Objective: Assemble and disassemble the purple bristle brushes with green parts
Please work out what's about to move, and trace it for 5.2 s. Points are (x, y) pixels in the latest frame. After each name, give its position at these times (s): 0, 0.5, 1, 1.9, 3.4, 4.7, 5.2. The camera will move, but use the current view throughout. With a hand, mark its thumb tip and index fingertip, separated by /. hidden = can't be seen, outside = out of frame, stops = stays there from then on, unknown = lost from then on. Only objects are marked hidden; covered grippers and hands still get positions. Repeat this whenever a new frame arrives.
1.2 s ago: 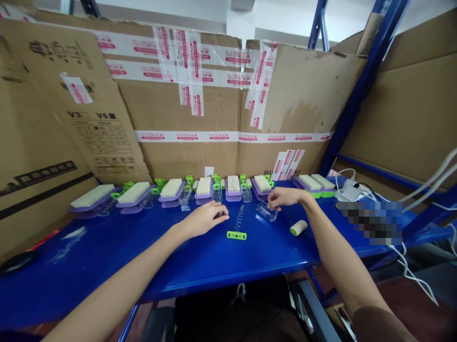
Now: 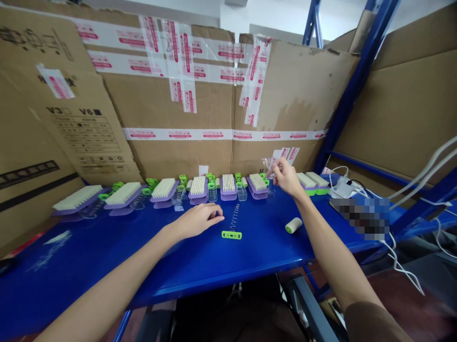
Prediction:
clear plastic cover: (268, 166) (266, 170) (273, 175) (272, 189) stops
green plate with metal spring: (231, 234) (231, 234) (231, 234) (231, 234) (231, 229) (217, 191) (218, 193)
left hand: (225, 216)/(221, 220) (224, 217)/(220, 219) (225, 217)/(221, 218) (224, 218)/(221, 218) (232, 231)/(232, 221) (215, 189)/(214, 195) (215, 192)/(215, 202)
right hand: (271, 164)/(270, 167) (271, 167)/(268, 168) (279, 168)/(277, 168) (268, 188)/(272, 186) (243, 205)/(239, 202) (230, 202)/(228, 200) (228, 205)/(227, 202)

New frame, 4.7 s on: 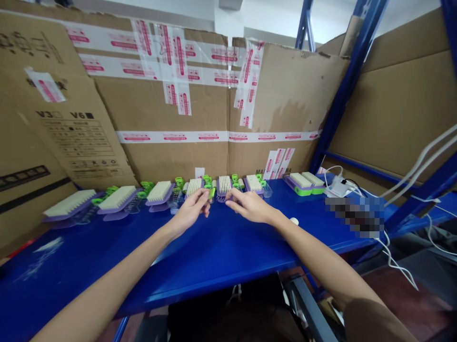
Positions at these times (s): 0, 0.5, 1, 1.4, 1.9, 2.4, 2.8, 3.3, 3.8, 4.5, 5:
green plate with metal spring: (213, 193) (214, 195) (221, 192) (258, 156) (264, 163) (262, 171) (260, 173) stops
left hand: (211, 191)/(210, 197) (211, 194)/(212, 204) (213, 197)/(214, 198) (215, 201)/(216, 201) (216, 205)/(216, 201) (216, 207)/(216, 194) (217, 209)/(217, 197) stops
right hand: (226, 204)/(225, 202) (224, 207)/(223, 204) (228, 199)/(233, 202) (258, 170)/(259, 171) (265, 173)/(267, 173) (263, 177)/(266, 178) (261, 179)/(265, 180) (260, 179)/(265, 179) (260, 181)/(263, 177) stops

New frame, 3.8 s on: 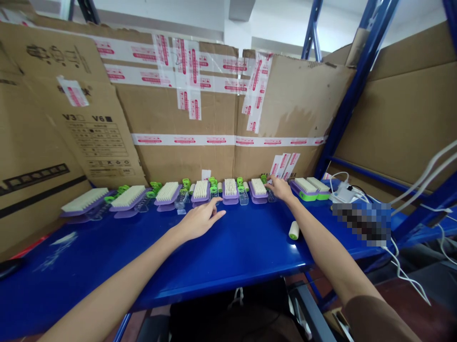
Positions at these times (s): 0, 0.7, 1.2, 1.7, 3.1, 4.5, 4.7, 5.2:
white roller with green end: (294, 230) (294, 230) (294, 230) (294, 230) (296, 198) (276, 182) stops
left hand: (224, 210)/(223, 201) (224, 212)/(223, 202) (224, 213)/(224, 203) (224, 213)/(224, 203) (225, 218)/(225, 211) stops
right hand: (265, 184)/(268, 181) (267, 184)/(265, 181) (267, 185)/(266, 181) (266, 185)/(266, 181) (291, 203)/(295, 193) (273, 188)/(275, 182) (272, 189)/(274, 182) (273, 189)/(271, 184)

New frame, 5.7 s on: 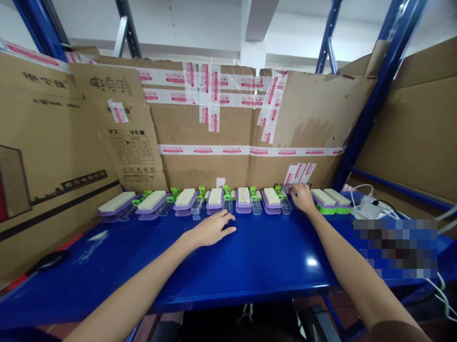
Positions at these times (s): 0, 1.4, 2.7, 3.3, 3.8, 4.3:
purple bristle brush with green end: (323, 200) (314, 221) (249, 243) (238, 228) (235, 221) (237, 221)
clear plastic cover: hidden hidden (265, 256) (255, 232) (253, 221) (253, 222)
left hand: (235, 227)/(235, 221) (236, 228)/(235, 222) (252, 263)/(252, 233) (247, 236)/(240, 221) (242, 226)/(236, 214) (242, 229)/(239, 212)
right hand: (292, 192)/(288, 190) (304, 202)/(318, 204) (246, 234)/(256, 236) (241, 228)/(240, 218) (241, 230)/(240, 208) (241, 233)/(240, 212)

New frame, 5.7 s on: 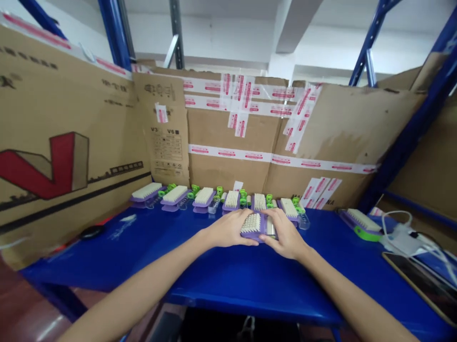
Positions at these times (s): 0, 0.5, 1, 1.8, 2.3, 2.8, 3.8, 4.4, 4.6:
left hand: (258, 246)/(254, 218) (256, 244)/(255, 219) (257, 244)/(256, 215) (257, 234)/(255, 208) (256, 235)/(254, 209) (254, 238)/(255, 214) (254, 238)/(256, 213) stops
right hand: (259, 236)/(259, 214) (260, 235)/(259, 213) (260, 234)/(260, 212) (263, 215)/(267, 220) (264, 215)/(266, 222) (259, 220)/(268, 223) (259, 222)/(265, 224) (262, 216)/(266, 223) (263, 216)/(264, 223)

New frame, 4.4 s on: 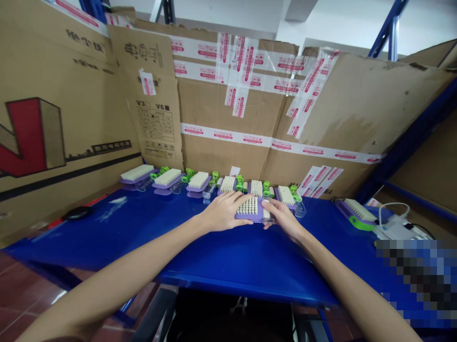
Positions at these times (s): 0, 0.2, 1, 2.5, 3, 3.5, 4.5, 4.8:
purple bristle brush with green end: (247, 209) (247, 209) (246, 208) (238, 220) (236, 222) (234, 223) stops
left hand: (252, 224)/(253, 196) (252, 224)/(254, 196) (250, 221)/(252, 196) (250, 219)/(252, 211) (249, 216)/(249, 214) (249, 215)/(238, 216) (250, 224)/(237, 213) (248, 217)/(235, 216)
right hand: (259, 202)/(262, 209) (259, 202)/(261, 210) (263, 202)/(265, 199) (274, 205)/(274, 197) (271, 208)/(269, 199) (269, 214)/(267, 207) (268, 219)/(265, 213) (267, 220)/(265, 213)

